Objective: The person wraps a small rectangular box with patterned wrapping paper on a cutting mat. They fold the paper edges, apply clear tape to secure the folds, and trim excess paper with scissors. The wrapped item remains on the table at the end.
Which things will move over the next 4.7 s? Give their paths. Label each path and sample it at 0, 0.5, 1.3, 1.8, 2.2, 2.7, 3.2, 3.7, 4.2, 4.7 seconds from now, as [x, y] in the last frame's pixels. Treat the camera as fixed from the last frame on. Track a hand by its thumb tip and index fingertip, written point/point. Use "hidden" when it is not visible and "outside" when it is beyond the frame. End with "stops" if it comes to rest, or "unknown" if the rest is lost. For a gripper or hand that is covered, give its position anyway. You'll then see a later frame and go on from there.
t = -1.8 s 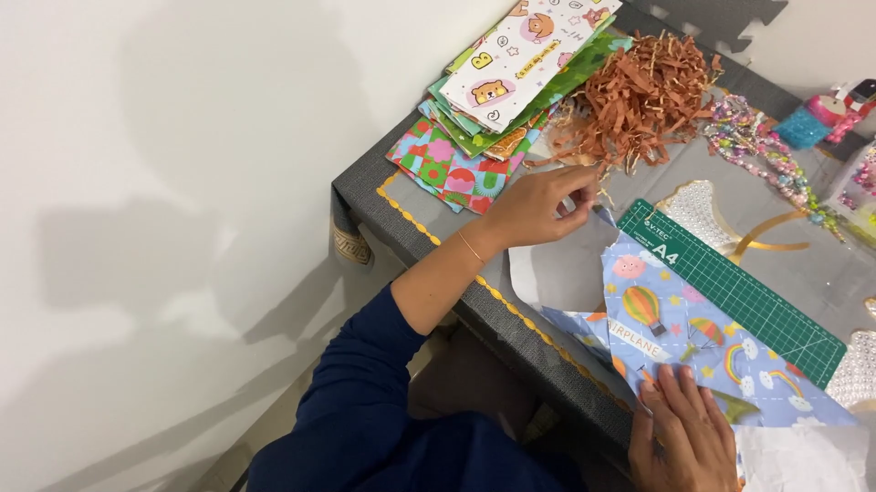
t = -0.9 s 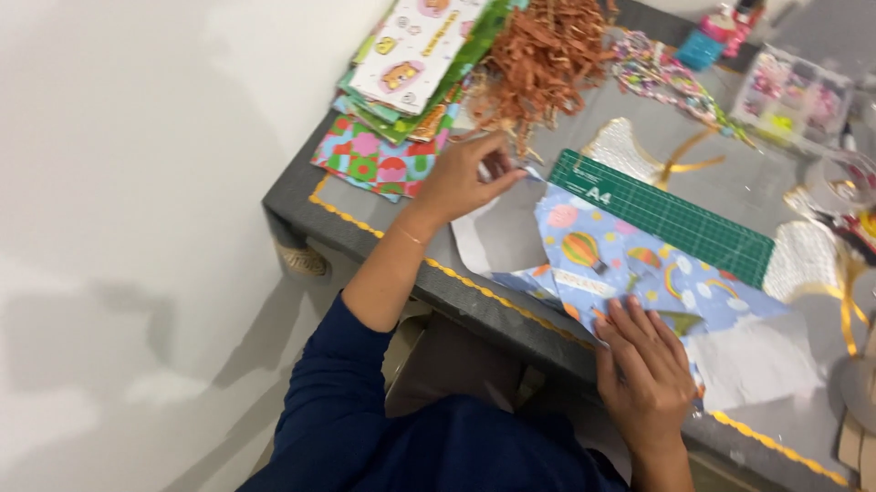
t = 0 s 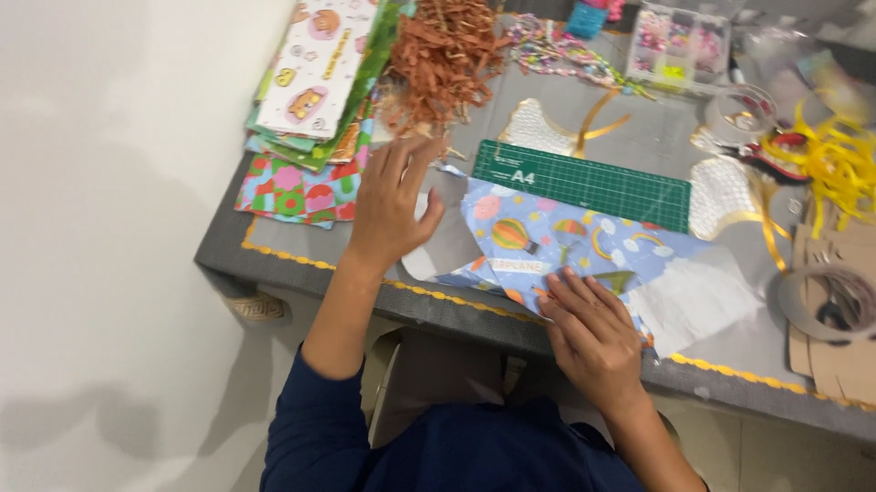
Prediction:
blue patterned wrapping paper: [550, 246] [527, 239] [520, 219] [543, 214] [558, 202] stops
large roll of clear tape: [825, 302] [825, 302] [825, 301] [699, 339] [702, 355] [695, 357] [709, 356] [707, 356] [707, 361] [709, 352]
black-handled scissors: [838, 301] [838, 301] [838, 301] [838, 301] [838, 301] [838, 301] [838, 308] [807, 392] [803, 383] [875, 346]
left hand: [431, 186]/[443, 143] [532, 304]/[538, 302] [559, 306]/[550, 291] [697, 355]/[711, 315] [752, 363]/[745, 356] [753, 388]/[760, 361] [744, 386]/[757, 346] [751, 387]/[759, 339] [748, 391]/[759, 344] [748, 397]/[768, 329]
right hand: [550, 308]/[540, 303] [559, 301]/[552, 312] [796, 312]/[811, 310] [728, 389]/[729, 381] [716, 395]/[722, 387] [698, 392]/[710, 382] [858, 337]/outside [831, 429]/[826, 370] [833, 415]/[820, 373] [866, 360]/outside

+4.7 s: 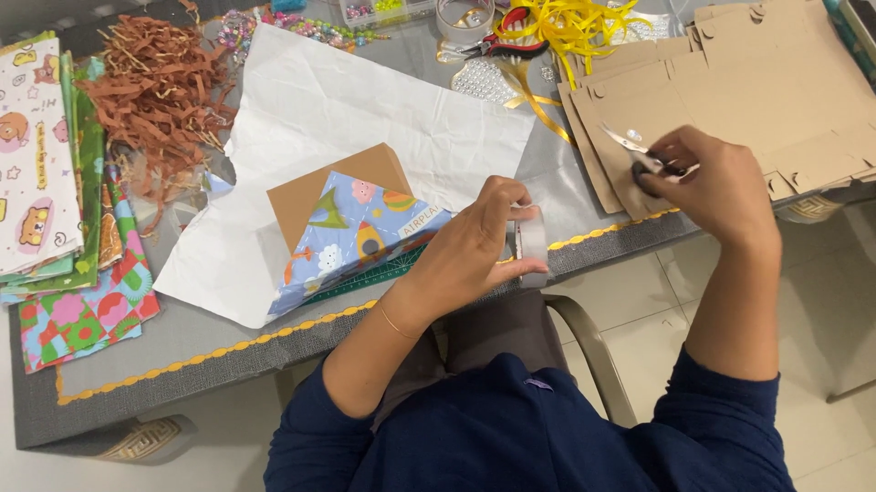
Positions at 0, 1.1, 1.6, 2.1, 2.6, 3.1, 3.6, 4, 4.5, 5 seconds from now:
blue patterned wrapping paper: [342, 184] [342, 184] [342, 184] [337, 184] [332, 205] [344, 206] stops
large roll of clear tape: [530, 242] [637, 151] stops
left hand: [549, 271]/[525, 209] [452, 291]/[420, 246] [373, 270]/[305, 211] [392, 265]/[362, 226] [367, 253]/[362, 233] [349, 259]/[345, 257] [355, 263]/[358, 263] stops
right hand: [642, 177]/[654, 154] [461, 231]/[451, 202] [392, 229]/[395, 223] [272, 57]/outside [367, 231]/[324, 205] [379, 251]/[357, 254] [382, 265]/[366, 264] [390, 276]/[390, 267] [378, 258]/[375, 256] [382, 279]/[380, 272]

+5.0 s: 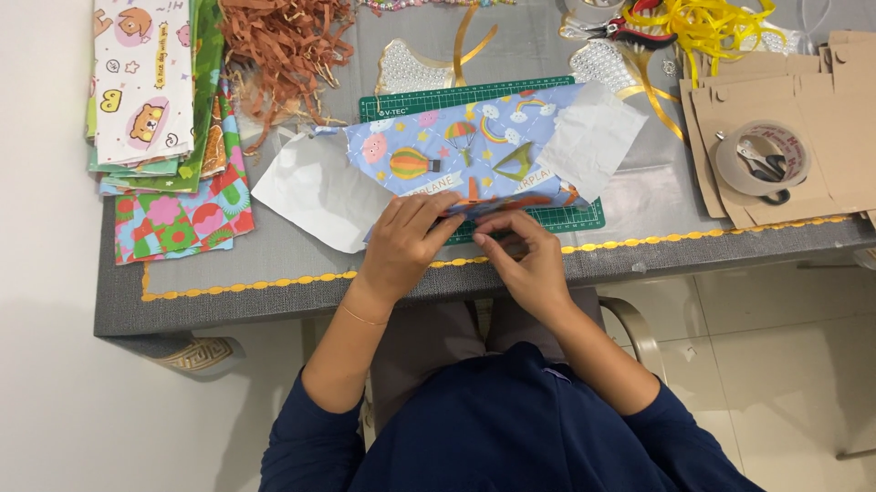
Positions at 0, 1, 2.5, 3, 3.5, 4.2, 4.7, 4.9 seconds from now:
left hand: [456, 215]/[460, 215] [454, 211]/[456, 214] [328, 191]/[313, 136] [303, 149]/[304, 134] [314, 150]/[308, 143] [328, 154]/[320, 157] [335, 162]/[330, 161] [338, 164]/[328, 167]
right hand: [478, 236]/[477, 229] [470, 221]/[481, 229] [753, 175]/[759, 187] [464, 153]/[464, 139] [315, 158]/[285, 114] [370, 193]/[356, 160] [347, 183]/[337, 155] [337, 163]/[335, 159]

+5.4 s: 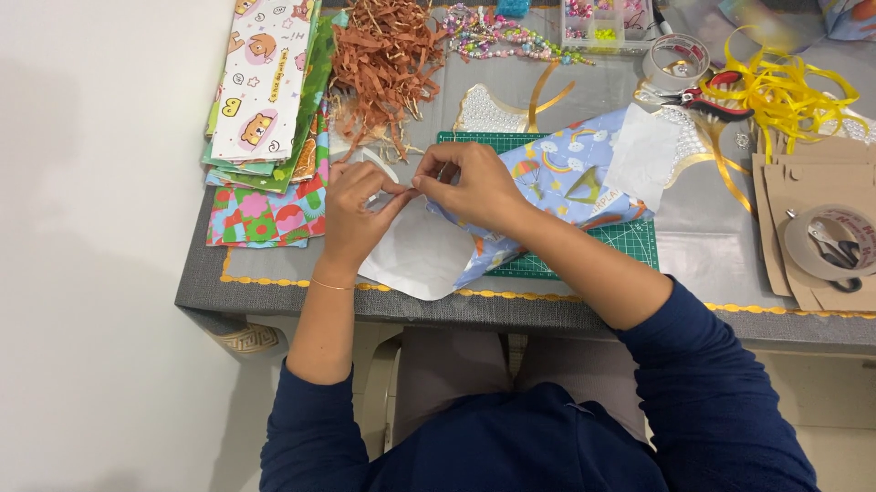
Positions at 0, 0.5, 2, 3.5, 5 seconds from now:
large roll of clear tape: [828, 242] [828, 242] [863, 248] [643, 276] [619, 252]
black-handled scissors: [835, 249] [835, 249] [835, 249] [835, 249] [788, 265]
left hand: [416, 189]/[403, 194] [415, 188]/[402, 193] [589, 312]/[605, 306] [634, 316]/[626, 301] [618, 285]/[627, 238]
right hand: [417, 183]/[420, 186] [427, 174]/[424, 177] [808, 268]/[847, 255] [647, 259]/[649, 257] [793, 279]/[798, 259]

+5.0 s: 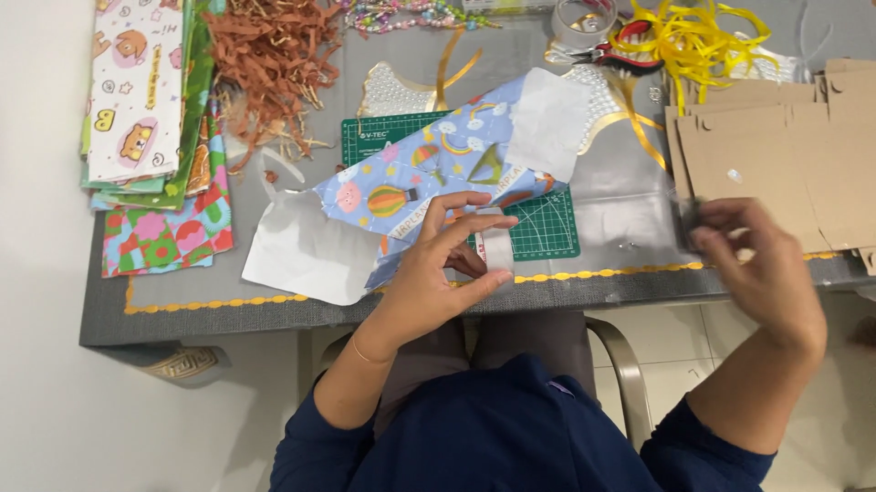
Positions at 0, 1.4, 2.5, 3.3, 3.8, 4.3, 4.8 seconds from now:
large roll of clear tape: [493, 245] [520, 248] [536, 244] [666, 207] stops
black-handled scissors: [693, 223] [588, 246] [720, 184] stops
left hand: [508, 275]/[512, 224] [528, 285]/[533, 195] [526, 274]/[502, 192] [474, 308]/[481, 245] [331, 263]/[344, 224] [273, 209]/[344, 206] [285, 189]/[322, 203]
right hand: [702, 235]/[706, 214] [610, 277]/[610, 233] [559, 267]/[551, 218] [500, 262]/[494, 227] [411, 199]/[421, 195] [327, 201]/[261, 187] [325, 227]/[262, 179]

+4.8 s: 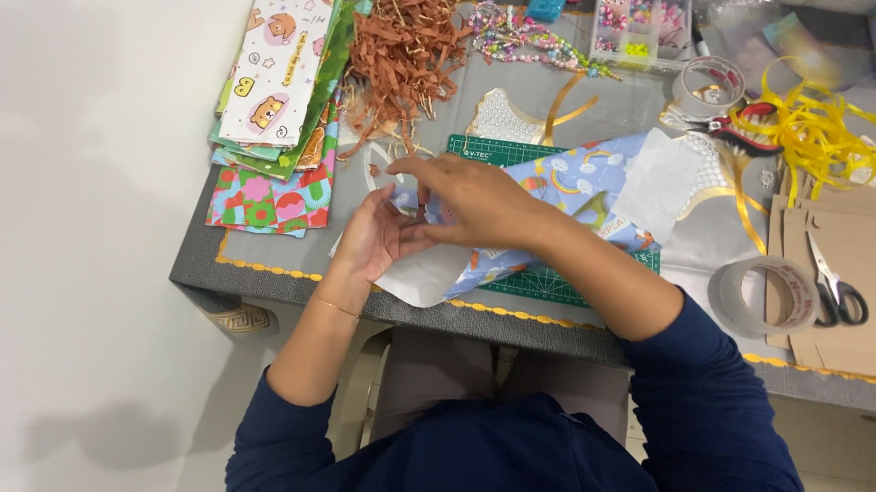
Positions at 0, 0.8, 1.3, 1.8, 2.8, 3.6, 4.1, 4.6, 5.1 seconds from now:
left hand: [389, 186]/[416, 207] [414, 203]/[424, 216] [427, 218]/[428, 224] [430, 218]/[431, 225] [432, 215]/[438, 222] [412, 194]/[430, 213] [436, 204]/[443, 218] [431, 203]/[442, 215] [398, 236]/[390, 230]
right hand: [429, 233]/[389, 176] [442, 227]/[397, 170] [441, 230]/[398, 175] [434, 190]/[437, 189] [429, 201]/[434, 198] [432, 204]/[430, 197] [432, 205]/[430, 200] [436, 199]/[423, 177] [456, 206]/[440, 180]

